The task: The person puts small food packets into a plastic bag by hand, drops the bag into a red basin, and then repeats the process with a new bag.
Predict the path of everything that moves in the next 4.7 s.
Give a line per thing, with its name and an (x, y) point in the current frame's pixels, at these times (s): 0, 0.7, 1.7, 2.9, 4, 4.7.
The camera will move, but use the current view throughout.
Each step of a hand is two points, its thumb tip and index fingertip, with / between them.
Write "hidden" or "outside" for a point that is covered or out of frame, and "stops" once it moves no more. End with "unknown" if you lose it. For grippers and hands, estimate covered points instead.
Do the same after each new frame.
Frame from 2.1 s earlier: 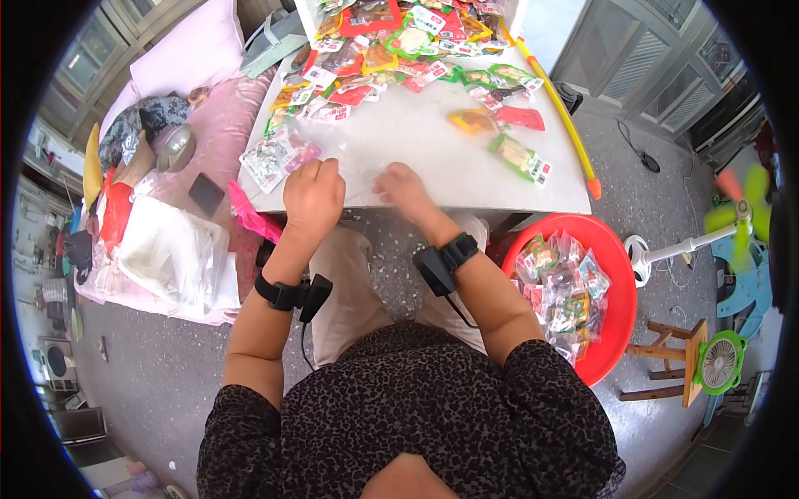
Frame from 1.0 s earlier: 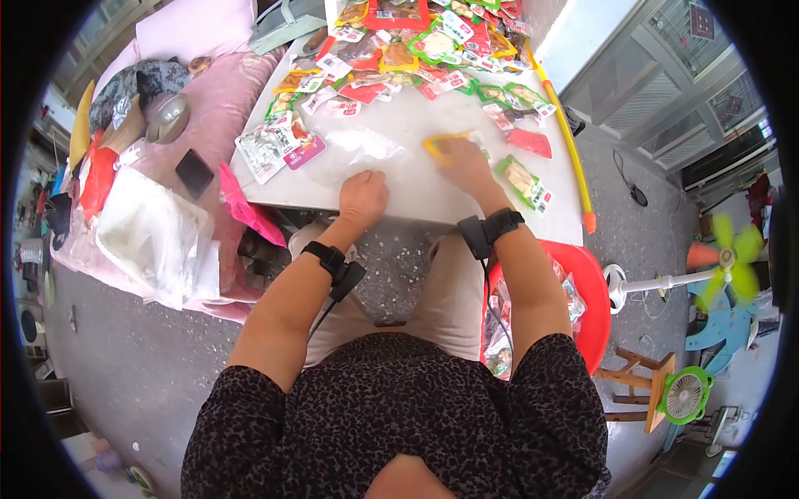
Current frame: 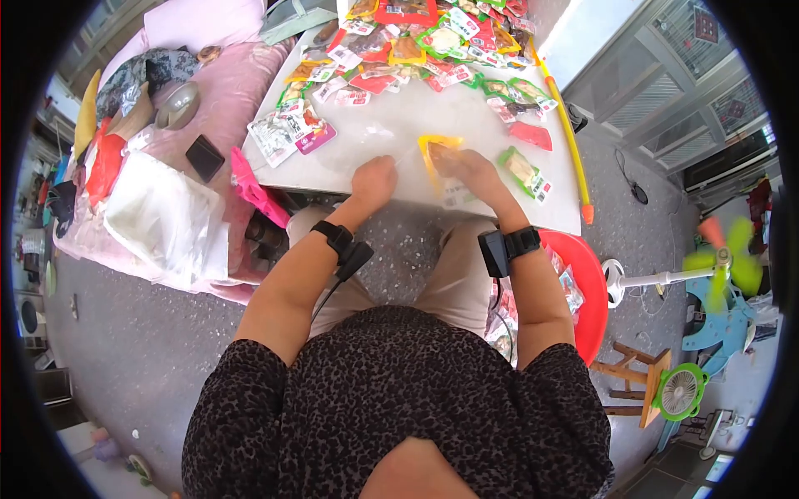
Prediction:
clear plastic bag: (372, 140) (389, 156) (399, 163) (397, 159) (405, 172) (405, 172)
yellow food packet: (446, 167) (444, 204) (420, 181) (393, 150) (401, 157) (401, 157)
left hand: (392, 169)/(389, 168) (408, 182)/(407, 181) (429, 187)/(428, 184) (408, 185)/(408, 180) (369, 138)/(366, 126) (325, 87)/(324, 85)
right hand: (452, 161)/(450, 160) (432, 191)/(427, 193) (445, 184)/(437, 177) (472, 184)/(469, 178) (488, 184)/(501, 171) (490, 184)/(499, 173)

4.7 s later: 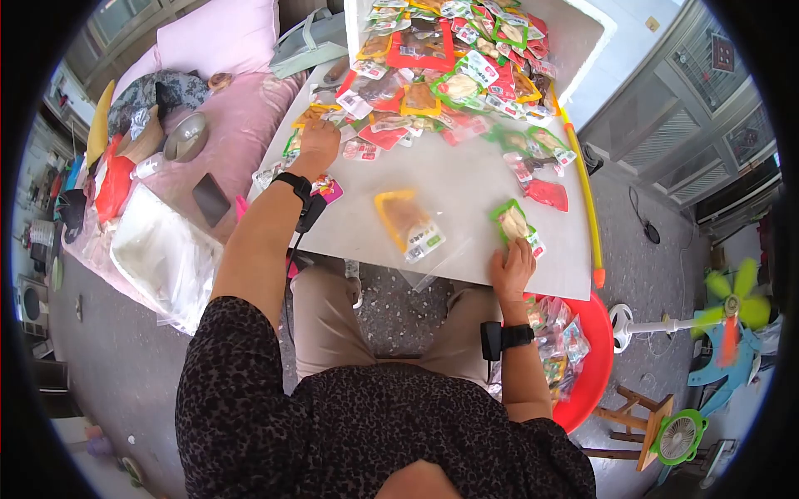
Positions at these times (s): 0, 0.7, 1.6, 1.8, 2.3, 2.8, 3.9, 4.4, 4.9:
clear plastic bag: (416, 235) (416, 235) (410, 230) (412, 230) (411, 230) (416, 248) (419, 247) (419, 261) (412, 252)
yellow food packet: (408, 225) (408, 225) (408, 225) (408, 225) (408, 224) (412, 241) (413, 236) (409, 246) (396, 242)
yellow food packet: (318, 119) (407, 207) (472, 282) (485, 286) (484, 290) (452, 322) (472, 288) (431, 256) (407, 238)
left hand: (333, 138)/(332, 135) (403, 214)/(402, 207) (425, 287)/(427, 273) (435, 286)/(434, 270) (433, 264)/(426, 261) (439, 297)/(448, 283) (439, 268)/(435, 265) (451, 275)/(449, 270) (452, 275)/(450, 270)
right hand: (500, 254)/(511, 242) (496, 257)/(507, 246) (493, 285)/(494, 272) (506, 291)/(506, 279) (505, 294)/(504, 282) (488, 319)/(485, 310) (486, 291)/(486, 274) (460, 262)/(452, 255) (439, 250)/(431, 243)

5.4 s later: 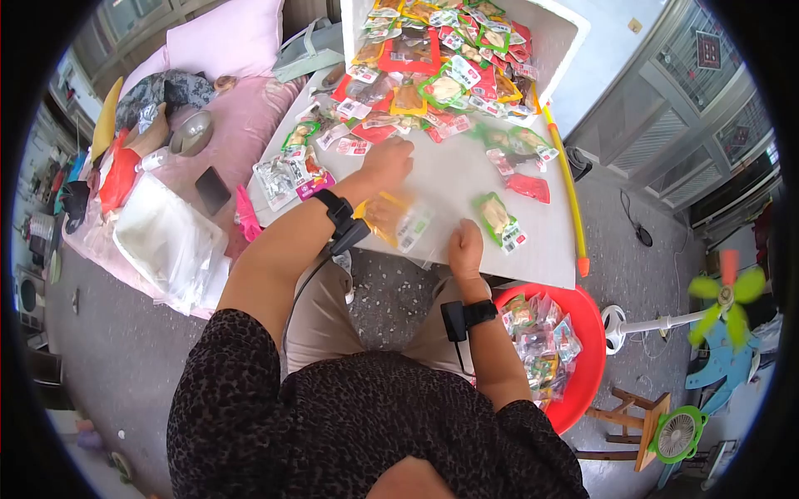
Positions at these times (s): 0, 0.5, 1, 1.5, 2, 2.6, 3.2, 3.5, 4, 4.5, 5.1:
yellow food packet: (408, 99) (414, 100) (408, 104) (424, 178) (443, 270) (452, 312) (465, 309) (487, 279) (462, 253) (407, 224) (395, 217)
left hand: (408, 159)/(407, 151) (403, 117)/(407, 89) (409, 111)/(413, 107) (395, 178)/(399, 180) (416, 263)/(427, 256) (421, 301)/(434, 297) (433, 297)/(446, 288) (439, 260)/(436, 236) (436, 244)/(431, 241) (435, 259)/(431, 255) (423, 268)/(429, 252)
right hand: (458, 232)/(463, 222) (459, 231)/(465, 221) (459, 232)/(464, 221) (466, 217)/(470, 211) (470, 274)/(463, 258) (483, 305)/(454, 301) (486, 303)/(474, 291) (506, 284)/(504, 273) (477, 258)/(474, 245) (434, 239)/(430, 239) (417, 254)/(415, 248)

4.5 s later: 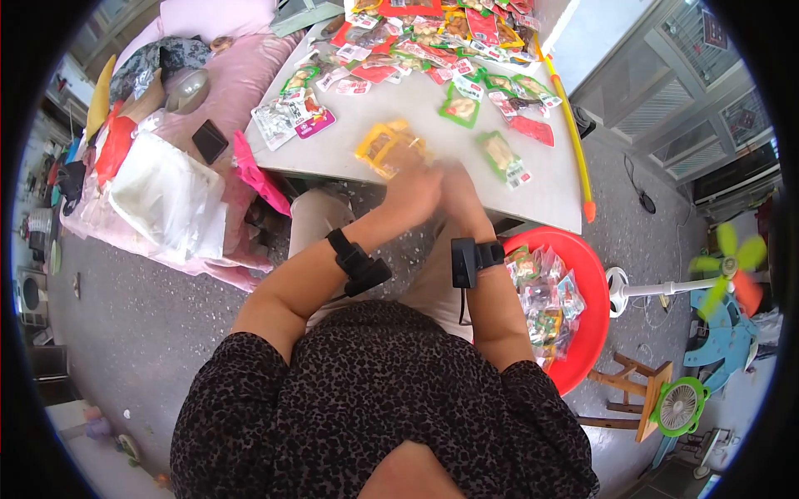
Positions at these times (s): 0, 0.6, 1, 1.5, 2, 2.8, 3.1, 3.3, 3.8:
clear plastic bag: (397, 152) (392, 154) (400, 158) (391, 180) (391, 254) (537, 293) (518, 341) (515, 348) (576, 365)
yellow food packet: (387, 151) (384, 153) (390, 152) (384, 199) (379, 259) (532, 279) (513, 343) (509, 347) (577, 363)
yellow food packet: (393, 145) (389, 146) (395, 147) (387, 191) (384, 256) (535, 279) (516, 342) (512, 347) (578, 363)
yellow food packet: (409, 153) (397, 143) (400, 146) (389, 186) (388, 255) (537, 279) (517, 342) (512, 346) (576, 363)
left hand: (438, 185)/(434, 181) (427, 194)/(433, 177) (404, 202)/(414, 188) (376, 143)/(386, 142) (378, 226)/(390, 227) (317, 213)/(319, 204) (318, 212)/(320, 203) stops
right hand: (437, 170)/(433, 170) (420, 183)/(418, 178) (466, 186)/(465, 180) (481, 164)/(490, 145) (420, 250)/(424, 242) (560, 309)/(560, 312) (527, 342)/(528, 344) (531, 351)/(530, 353) (573, 386)/(574, 385)

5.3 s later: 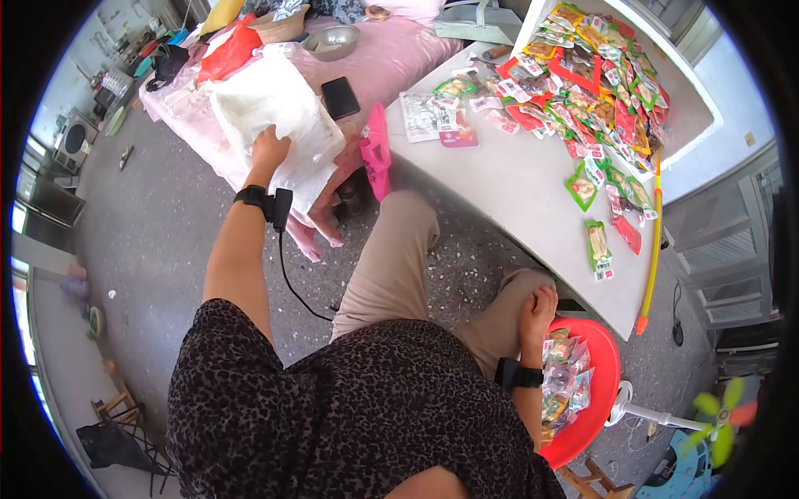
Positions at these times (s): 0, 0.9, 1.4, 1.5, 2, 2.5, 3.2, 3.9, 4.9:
clear plastic bag: (268, 115) (408, 153) (468, 239) (471, 239) (489, 250) (498, 240) (511, 142) (517, 179) (511, 180)
green food packet: (599, 249) (599, 249) (599, 249) (599, 249) (599, 249) (599, 249) (599, 249) (600, 251) (583, 232)
left hand: (284, 138)/(275, 128) (413, 191)/(408, 194) (468, 267)/(468, 264) (469, 273)/(470, 264) (471, 280)/(480, 269) (477, 268)/(488, 258) (497, 189)/(521, 175) (512, 206)/(510, 199) (515, 208)/(510, 207)
right hand: (533, 297)/(536, 292) (523, 278)/(528, 272) (475, 261)/(469, 263) (477, 261)/(472, 263) (476, 270)/(476, 268) (485, 265)/(484, 258) (521, 193)/(521, 188) (585, 237)/(594, 230) (605, 243)/(616, 248)

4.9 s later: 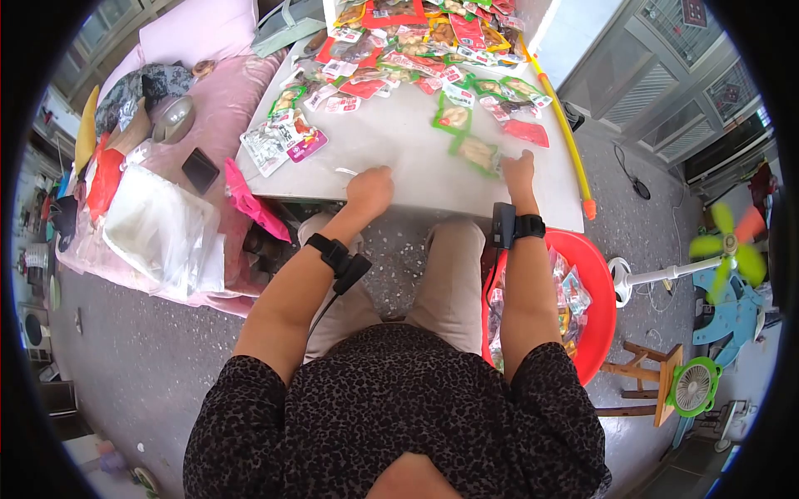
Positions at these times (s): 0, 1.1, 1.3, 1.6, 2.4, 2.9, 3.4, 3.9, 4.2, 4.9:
green food packet: (482, 156) (444, 198) (451, 188) (433, 173) (364, 151) (363, 150) (363, 150) (363, 150) stops
green food packet: (454, 111) (454, 111) (454, 111) (454, 111) (452, 109) (451, 118) (451, 159) (472, 154) (484, 180) (474, 177)
left hand: (386, 179)/(382, 180) (403, 179)/(398, 180) (408, 183)/(403, 183) (417, 182)/(411, 181) (403, 180)/(400, 180) (404, 183)/(401, 183) (403, 182)/(401, 180) (404, 182)/(401, 181) (404, 181)/(401, 180) (410, 176)/(407, 179)
right hand: (504, 155)/(520, 153) (466, 185)/(457, 179) (472, 177)/(466, 171) (453, 169)/(452, 167) (444, 128)/(453, 118) (433, 144)/(448, 133) (451, 140)/(451, 124) (487, 123)/(483, 122) (525, 187)/(523, 179) (496, 183)/(492, 173)

